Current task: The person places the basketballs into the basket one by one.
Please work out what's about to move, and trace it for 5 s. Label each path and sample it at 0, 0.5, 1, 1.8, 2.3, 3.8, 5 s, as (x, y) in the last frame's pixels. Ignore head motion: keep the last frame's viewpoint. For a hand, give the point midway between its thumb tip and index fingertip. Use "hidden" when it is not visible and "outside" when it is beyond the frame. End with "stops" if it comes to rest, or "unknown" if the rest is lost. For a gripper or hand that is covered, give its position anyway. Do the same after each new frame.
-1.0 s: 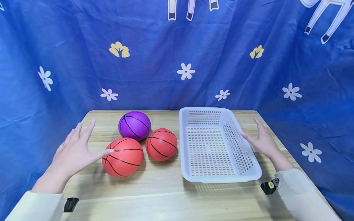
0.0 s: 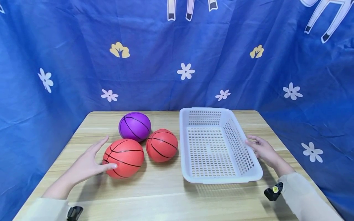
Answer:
red mini basketball: (124, 158) (124, 158) (124, 158) (129, 135) (150, 115) (212, 108) (217, 128)
left hand: (102, 150) (107, 153) (107, 153) (111, 129) (133, 108) (199, 100) (207, 122)

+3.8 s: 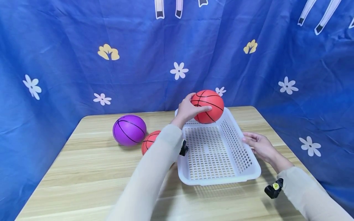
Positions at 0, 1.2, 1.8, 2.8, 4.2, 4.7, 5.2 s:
red mini basketball: (207, 107) (213, 127) (210, 129) stops
purple mini basketball: (129, 130) (129, 130) (129, 130) (129, 130) (128, 131) (126, 131) (118, 120)
left hand: (193, 99) (203, 121) (194, 109) (152, 100) (114, 127) (112, 128) (102, 117)

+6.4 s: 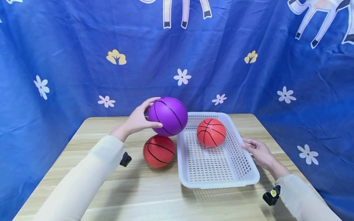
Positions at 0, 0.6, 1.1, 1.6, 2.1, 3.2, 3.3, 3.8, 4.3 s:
purple mini basketball: (168, 117) (200, 128) (215, 140) (223, 153) (224, 159) (225, 162) stops
left hand: (151, 111) (185, 122) (201, 134) (210, 146) (212, 153) (205, 140) (202, 136) (177, 121) (155, 125)

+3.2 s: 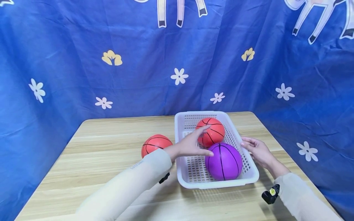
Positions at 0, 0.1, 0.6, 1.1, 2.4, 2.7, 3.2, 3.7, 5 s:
red mini basketball: (155, 145) (155, 145) (155, 145) (155, 145) (155, 151) (152, 147) (149, 133) (161, 126) (194, 137)
left hand: (203, 140) (200, 135) (174, 121) (152, 126) (143, 148) (139, 144) (137, 129) (149, 120) (185, 136)

